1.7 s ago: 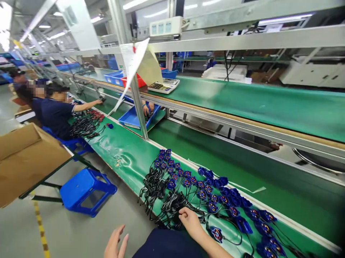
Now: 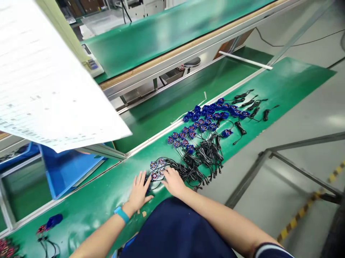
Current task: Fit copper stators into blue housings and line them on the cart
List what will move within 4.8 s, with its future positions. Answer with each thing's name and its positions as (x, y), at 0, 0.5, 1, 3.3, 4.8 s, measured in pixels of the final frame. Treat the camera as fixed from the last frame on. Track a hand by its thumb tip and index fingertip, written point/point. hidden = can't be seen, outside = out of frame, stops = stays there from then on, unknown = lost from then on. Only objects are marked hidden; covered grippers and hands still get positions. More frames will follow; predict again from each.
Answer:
blue stator housing pair with black cables: (149, 183) (148, 181) (145, 184) outside hidden
blue stator housing pair with black cables: (158, 175) (156, 175) (154, 181) outside outside
left hand: (151, 195)/(151, 176) (148, 190)/(150, 180) (144, 195)/(147, 186) unknown
right hand: (163, 181)/(162, 173) (156, 181)/(153, 175) (156, 185)/(155, 183) outside unknown

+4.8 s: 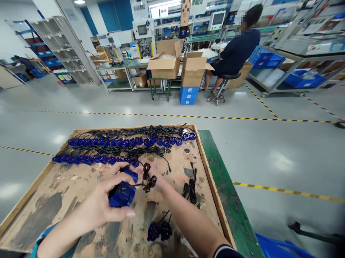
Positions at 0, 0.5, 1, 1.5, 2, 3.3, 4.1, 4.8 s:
blue stator housing pair with black cables: (123, 191) (143, 172) (149, 167) (148, 165) (146, 162) (146, 162) (146, 162) hidden
blue stator housing pair with black cables: (160, 230) (160, 230) (160, 230) (162, 230) (164, 229) (164, 166) (163, 159) (167, 157)
left hand: (135, 208)/(131, 185) (150, 176)/(144, 171) (141, 168)/(147, 159) unknown
right hand: (154, 163)/(135, 170) (167, 159)/(166, 157) (148, 175)/(152, 162) unknown

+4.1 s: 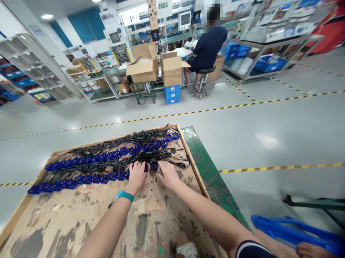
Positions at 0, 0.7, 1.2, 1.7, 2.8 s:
left hand: (145, 172)/(145, 162) (152, 169)/(154, 164) unknown
right hand: (159, 173)/(158, 164) outside unknown

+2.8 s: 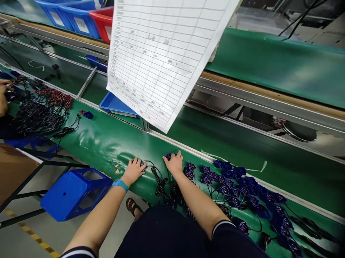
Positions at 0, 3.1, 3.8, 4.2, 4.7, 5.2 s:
blue stator housing pair with black cables: (170, 157) hidden hidden hidden outside outside

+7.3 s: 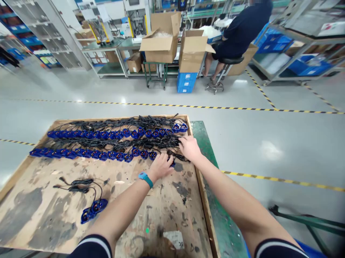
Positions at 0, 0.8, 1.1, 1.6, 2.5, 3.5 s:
blue stator housing pair with black cables: (94, 210) (94, 210) (95, 211) (154, 190) (177, 163) (174, 159)
blue stator housing pair with black cables: (170, 161) (161, 160) stops
left hand: (173, 169)/(172, 158) (63, 216)/(68, 202) (70, 196)/(84, 182) (114, 177)/(123, 172) (157, 148)/(162, 139) (175, 164)/(174, 152)
right hand: (179, 145)/(177, 142) (90, 240)/(98, 208) (80, 229)/(89, 208) (147, 205)/(149, 190) (184, 163)/(177, 155) (184, 161)/(180, 152)

